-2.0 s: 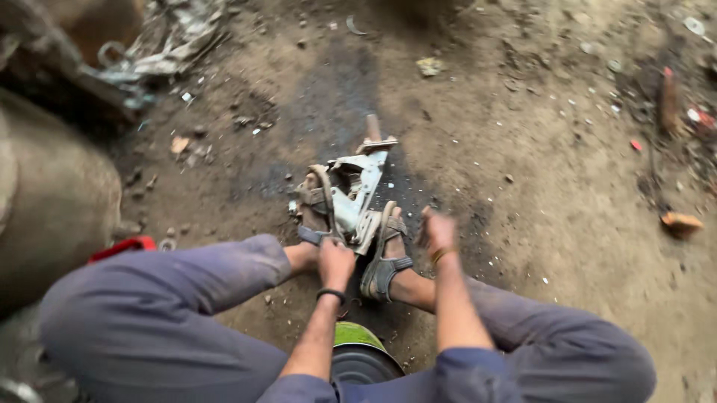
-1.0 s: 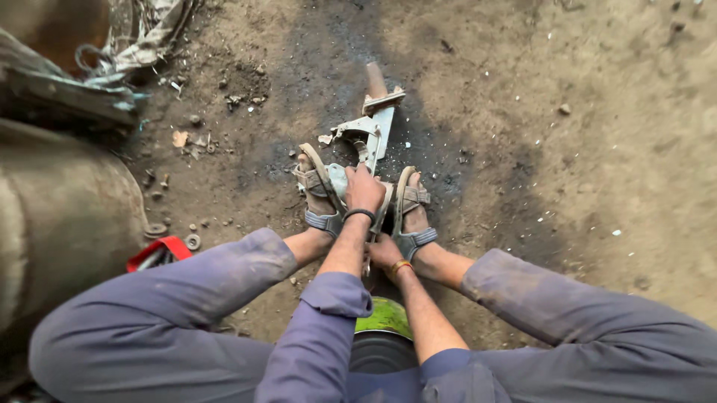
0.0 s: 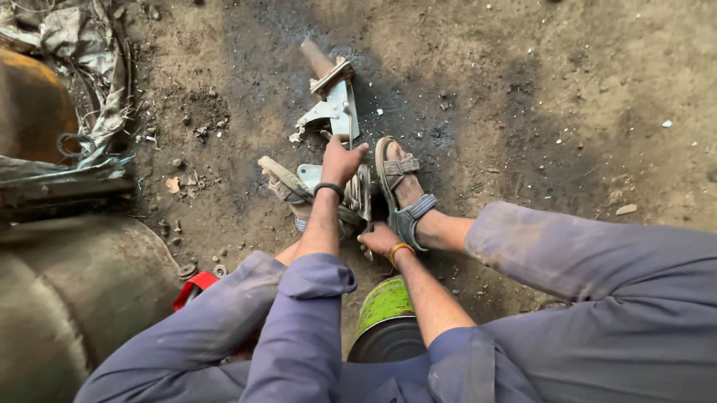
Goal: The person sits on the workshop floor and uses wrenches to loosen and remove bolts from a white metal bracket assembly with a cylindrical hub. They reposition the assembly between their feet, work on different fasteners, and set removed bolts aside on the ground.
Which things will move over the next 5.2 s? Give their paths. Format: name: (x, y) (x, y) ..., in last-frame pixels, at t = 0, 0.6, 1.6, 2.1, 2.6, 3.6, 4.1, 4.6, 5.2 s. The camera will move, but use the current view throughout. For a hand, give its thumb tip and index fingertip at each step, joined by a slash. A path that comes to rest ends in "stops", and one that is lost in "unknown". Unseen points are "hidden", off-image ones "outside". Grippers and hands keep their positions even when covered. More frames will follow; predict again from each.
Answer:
long ring wrench: (348, 132) (339, 147) (326, 199) (271, 202) (301, 212) (371, 217) (373, 221) (355, 185) (333, 142)
open-ended wrench: (367, 229) (365, 222) (365, 234) (389, 232) (399, 230) (399, 203) (393, 218) hidden hidden
left hand: (365, 141)/(351, 136) (352, 162)/(345, 159) (331, 211)/(341, 195) (310, 229)/(315, 229) (307, 205)/(322, 208) (361, 227)/(369, 236) (405, 235)/(395, 216) (361, 111)/(355, 122) (344, 157)/(343, 160)
right hand: (355, 235)/(360, 238) (359, 219)/(362, 203) (362, 224)/(366, 216) (380, 225)/(382, 223) (386, 224)/(389, 224) (396, 202)/(406, 209) (385, 221)/(394, 228) (366, 235)/(373, 237) (373, 219)/(374, 208)

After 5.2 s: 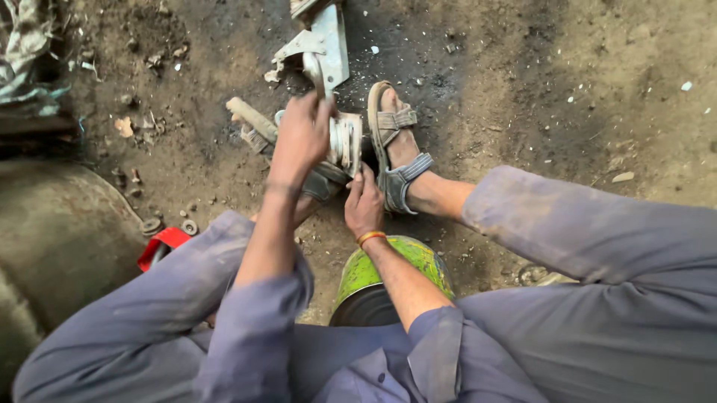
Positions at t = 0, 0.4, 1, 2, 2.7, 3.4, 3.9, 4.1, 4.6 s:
long ring wrench: (316, 81) (282, 198) (88, 183) (364, 161) (408, 163) (339, 119) (354, 162) (356, 163) (383, 164)
open-ended wrench: hidden hidden (385, 186) (406, 135) (378, 183) (395, 146) (409, 116) (407, 116) hidden
left hand: (328, 100)/(328, 104) (277, 330)/(307, 305) (156, 231)/(138, 192) (359, 158)/(368, 176) (377, 138)/(378, 149) (326, 125)/(360, 138) (342, 163)/(352, 180) (349, 161)/(361, 186) (374, 149)/(375, 151)
right hand: (358, 174)/(360, 162) (375, 161)/(374, 160) (389, 147)/(386, 147) (408, 116)/(415, 133) (382, 202)/(392, 209) (371, 195)/(381, 200) (408, 103)/(420, 105) (404, 99)/(416, 101) (382, 192)/(393, 192)

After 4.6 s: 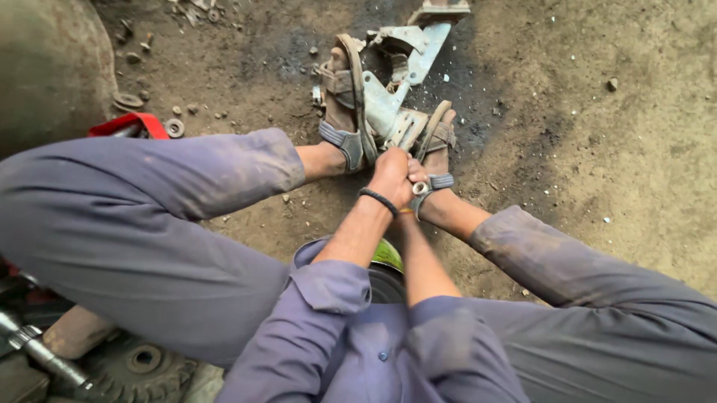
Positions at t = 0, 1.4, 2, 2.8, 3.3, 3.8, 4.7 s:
long ring wrench: (408, 170) (372, 157) (406, 172) (372, 159) (381, 168) (363, 139) (353, 161)
open-ended wrench: hidden (435, 143) (432, 146) (429, 150) (419, 157) (410, 163) (408, 176)
left hand: (406, 154)/(408, 155) (363, 155)/(354, 177) (395, 146)/(402, 156) (372, 153)/(361, 185) (376, 136)/(390, 154) (360, 124)/(376, 151) (369, 120)/(377, 133)
right hand: (381, 195)/(389, 200) (451, 129)/(446, 136) (387, 187)/(389, 193) (437, 144)/(438, 154) (379, 179)/(379, 177) (403, 164)/(403, 166) (395, 148)/(390, 152)

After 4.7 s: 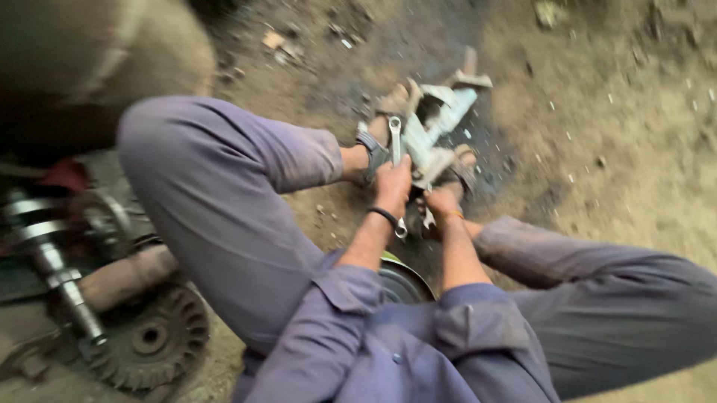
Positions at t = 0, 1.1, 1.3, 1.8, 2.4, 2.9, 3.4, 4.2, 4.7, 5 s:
white metal bracket with cylindrical hub: (423, 151) (413, 152) (406, 143) (413, 154) (410, 154) (413, 154) (413, 153) (405, 150) stops
long ring wrench: (398, 170) (405, 194) stops
open-ended wrench: (428, 213) (411, 178) (409, 172) (417, 187) (422, 192) (436, 190) (421, 204) (496, 165) (484, 203) (467, 206)
left hand: (408, 151)/(411, 164) (414, 177)/(408, 182) (397, 157)/(384, 160) (419, 146)/(395, 138) (402, 142)/(395, 142) (402, 139)/(396, 139) (405, 138)/(398, 138) (335, 200)/(326, 204) (340, 201)/(331, 202) (381, 143)/(372, 146)
right hand: (420, 187)/(414, 191) (409, 191)/(403, 193) (396, 184)/(391, 189) (407, 204)/(407, 211) (415, 217)/(418, 227) (434, 217)/(435, 230) (411, 228)/(411, 241) (459, 180)/(450, 197) (460, 201)/(449, 212) (421, 182)/(412, 191)

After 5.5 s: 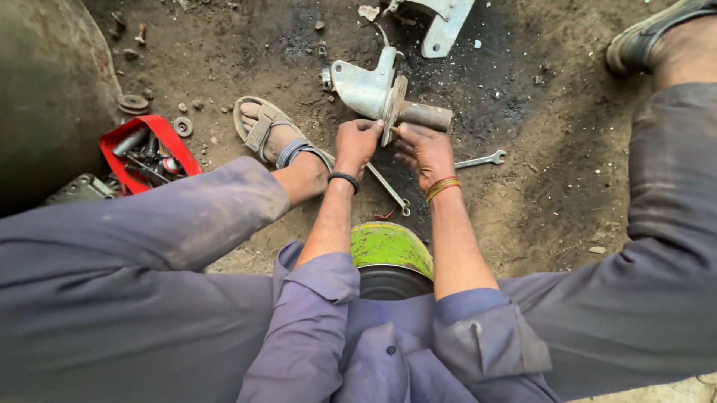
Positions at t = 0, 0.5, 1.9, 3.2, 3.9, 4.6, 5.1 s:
white metal bracket with cylindrical hub: (383, 98) (383, 98) (390, 99) (380, 101) (398, 80) (397, 89) (383, 98)
small rusty bolt: (380, 127) (381, 124) (391, 175) stops
small rusty nut: (395, 131) (396, 130) (418, 166) stops
left hand: (382, 120)/(378, 126) (382, 121)/(379, 128) (367, 93)/(374, 101) (350, 78)/(359, 82) (329, 85)/(342, 94) (345, 106)/(363, 117) (368, 125)/(371, 140)
right hand: (404, 123)/(399, 131) (409, 124)/(401, 129) (453, 112)/(440, 117) (440, 101)/(429, 101) (449, 105)/(468, 97) (447, 87)/(449, 90) (440, 102)/(432, 117)

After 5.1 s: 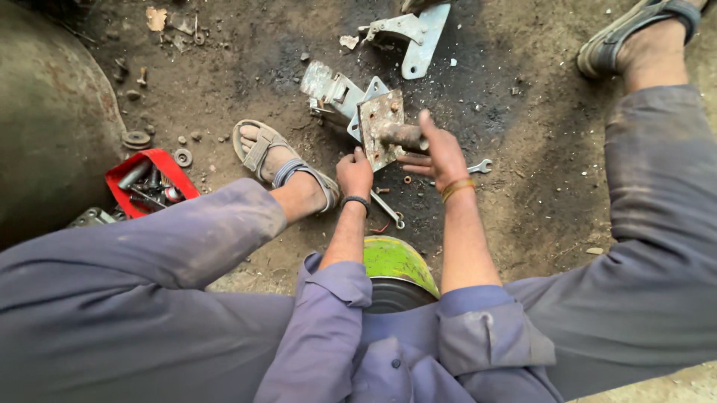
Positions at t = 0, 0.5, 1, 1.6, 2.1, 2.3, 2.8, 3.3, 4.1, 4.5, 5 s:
white metal bracket with cylindrical hub: (370, 118) (361, 112) (383, 118) (390, 128) (394, 127) (393, 127) (408, 124) (418, 127) (384, 111) stops
left hand: (359, 144)/(363, 158) (278, 140)/(287, 147) (355, 138)/(345, 144) (382, 183)/(372, 171) (394, 188)/(384, 167) (393, 180)/(382, 172) (365, 131)/(362, 135) (386, 133)/(384, 133) (346, 116)/(348, 128) (341, 119)/(345, 129) (346, 117)/(350, 116)
right hand: (422, 119)/(418, 132) (401, 128)/(397, 129) (428, 125)/(423, 140) (438, 117)/(445, 122) (443, 114)/(447, 116) (447, 118)/(459, 115) (483, 115)/(469, 107) (488, 96)/(475, 105) (455, 126)/(455, 122) (425, 121)/(432, 135) (444, 103)/(441, 102)

